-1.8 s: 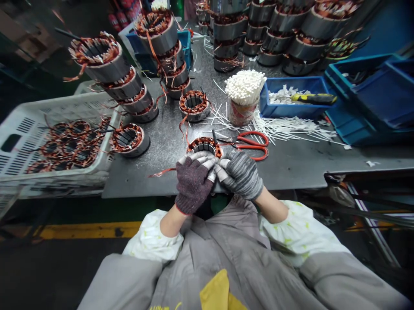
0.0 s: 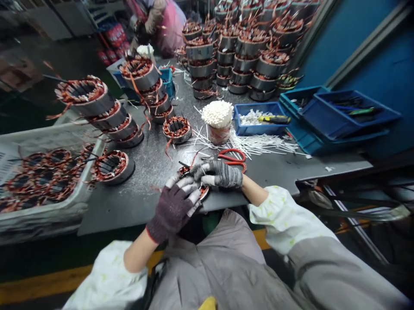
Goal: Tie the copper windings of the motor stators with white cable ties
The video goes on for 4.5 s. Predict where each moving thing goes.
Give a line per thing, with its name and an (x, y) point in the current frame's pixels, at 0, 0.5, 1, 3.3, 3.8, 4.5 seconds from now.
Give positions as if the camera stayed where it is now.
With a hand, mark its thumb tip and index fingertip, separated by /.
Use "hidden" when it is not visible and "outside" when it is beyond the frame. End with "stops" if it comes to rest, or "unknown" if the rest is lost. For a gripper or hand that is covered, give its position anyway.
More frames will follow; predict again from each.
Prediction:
white cable tie: (195, 161) (195, 160) (188, 157) hidden hidden hidden
white cable tie: hidden (227, 118) (210, 198) hidden hidden (222, 175)
left hand: (196, 202)/(203, 195) (193, 202)/(201, 194) (193, 194)/(196, 187) unknown
right hand: (203, 178)/(200, 177) (225, 116)/(226, 118) (230, 219)/(225, 224) unknown

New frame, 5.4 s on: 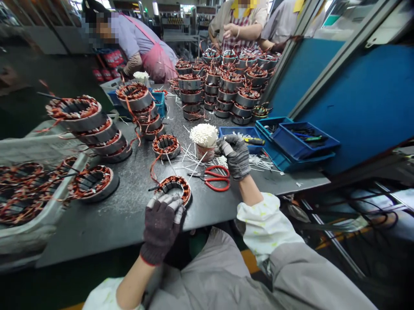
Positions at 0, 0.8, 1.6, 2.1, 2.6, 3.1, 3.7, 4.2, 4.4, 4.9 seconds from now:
white cable tie: (215, 146) (205, 182) (199, 204) (190, 199) (191, 208) (190, 209) (202, 216) (196, 218) (186, 210) (186, 205)
left hand: (180, 208)/(182, 203) (181, 204)/(183, 199) (181, 207)/(183, 200) (181, 206)/(181, 200) (181, 206)/(182, 200) (179, 205)/(179, 198) (177, 205)/(178, 198) (175, 205)/(176, 196) (178, 202)/(175, 195) (179, 206)/(182, 199)
right hand: (222, 141)/(225, 143) (223, 193)/(216, 192) (221, 229)/(210, 234) (205, 221)/(196, 226) (204, 221)/(196, 225) (192, 212)/(192, 210) (187, 208)/(187, 211) (186, 212)/(187, 213) (195, 221)/(187, 220) (188, 208)/(191, 207)

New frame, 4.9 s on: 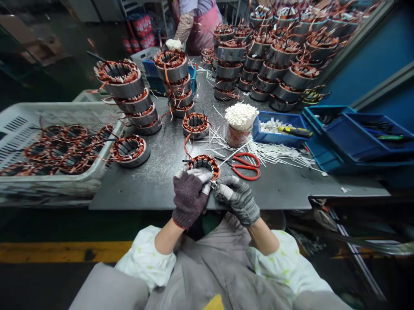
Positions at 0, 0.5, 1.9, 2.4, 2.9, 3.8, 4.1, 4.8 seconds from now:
copper-wound motor stator: (203, 171) (203, 172) (202, 176) (208, 173) (207, 167) (206, 160) (205, 162) (204, 164)
red-handled scissors: (239, 164) (239, 164) (239, 164) (235, 160) (257, 170) (253, 173) (248, 189) (243, 185)
white cable tie: (214, 184) (215, 179) hidden (235, 175) hidden hidden hidden hidden
left hand: (208, 183)/(211, 177) (211, 187)/(214, 181) (208, 190)/(212, 190) (204, 183)/(207, 178) (199, 180)/(198, 167) (213, 165)/(209, 169) (213, 165)/(211, 169) (201, 175)/(204, 172)

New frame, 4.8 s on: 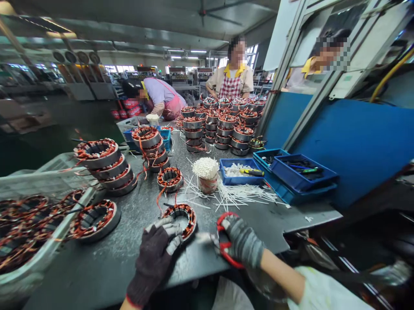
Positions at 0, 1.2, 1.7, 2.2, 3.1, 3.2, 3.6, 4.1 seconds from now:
copper-wound motor stator: (178, 224) (181, 223) (183, 224) (182, 226) (82, 214) (89, 212) stops
copper-wound motor stator: (170, 179) (170, 179) (170, 179) (170, 179) (170, 179) (170, 179) (171, 189) (185, 227)
red-handled scissors: (222, 239) (214, 222) (206, 237) (236, 207) stops
left hand: (175, 238)/(180, 232) (180, 239)/(182, 237) (164, 235)/(169, 226) (196, 248)/(186, 242) (123, 203)/(115, 193) (155, 191)/(155, 179) (181, 192)/(173, 195) (177, 240)/(185, 224)
right hand: (220, 239)/(219, 225) (207, 228)/(218, 218) (205, 253)/(211, 234) (220, 223)/(220, 215) (207, 223)/(204, 207) (205, 223)/(204, 207) (203, 222)/(202, 205) (212, 216)/(215, 216)

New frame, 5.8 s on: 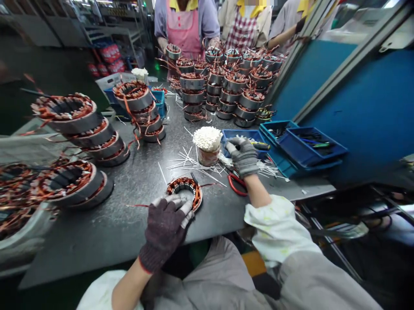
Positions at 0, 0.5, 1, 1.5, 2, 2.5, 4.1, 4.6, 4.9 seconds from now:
copper-wound motor stator: (184, 196) (183, 198) (185, 198) (184, 199) (184, 199) (184, 199) (183, 199) (193, 206) (195, 210)
white cable tie: hidden hidden (206, 225) (197, 210) (192, 210) (197, 216) (213, 225) (203, 213) hidden
left hand: (188, 213)/(192, 205) (189, 213)/(190, 202) (190, 216)/(192, 205) (188, 208)/(184, 194) (188, 208)/(178, 192) (191, 207)/(181, 192) (194, 215)/(196, 205) (195, 224)/(196, 217) (189, 230)/(192, 220)

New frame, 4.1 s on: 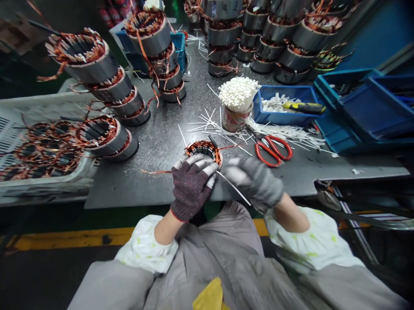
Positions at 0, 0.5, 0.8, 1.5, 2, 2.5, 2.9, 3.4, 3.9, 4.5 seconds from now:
copper-wound motor stator: (203, 159) (212, 167) (215, 171) (199, 166) (197, 163) (199, 163) (198, 164) (197, 164) (197, 165) (200, 167)
white cable tie: (234, 187) (223, 174) hidden hidden hidden hidden hidden hidden hidden hidden
white cable tie: hidden hidden hidden hidden (251, 112) (212, 185) (212, 178) (214, 179) (233, 184) (239, 162)
left hand: (213, 176)/(217, 166) (214, 184)/(215, 178) (207, 188)/(211, 180) (204, 184)/(211, 179) (200, 181)/(207, 174) (202, 180)/(204, 176) (206, 177)/(207, 172) (207, 182)/(211, 175) (199, 183)/(201, 171) (195, 189)/(203, 182)
right hand: (236, 164)/(231, 169) (226, 174)/(223, 177) (232, 177)/(223, 169) (238, 126)/(234, 128) (263, 113)/(265, 115) (226, 202)/(219, 207) (217, 181)/(219, 181) (211, 182)/(208, 179) (226, 154)/(214, 154) (216, 178)/(211, 172)

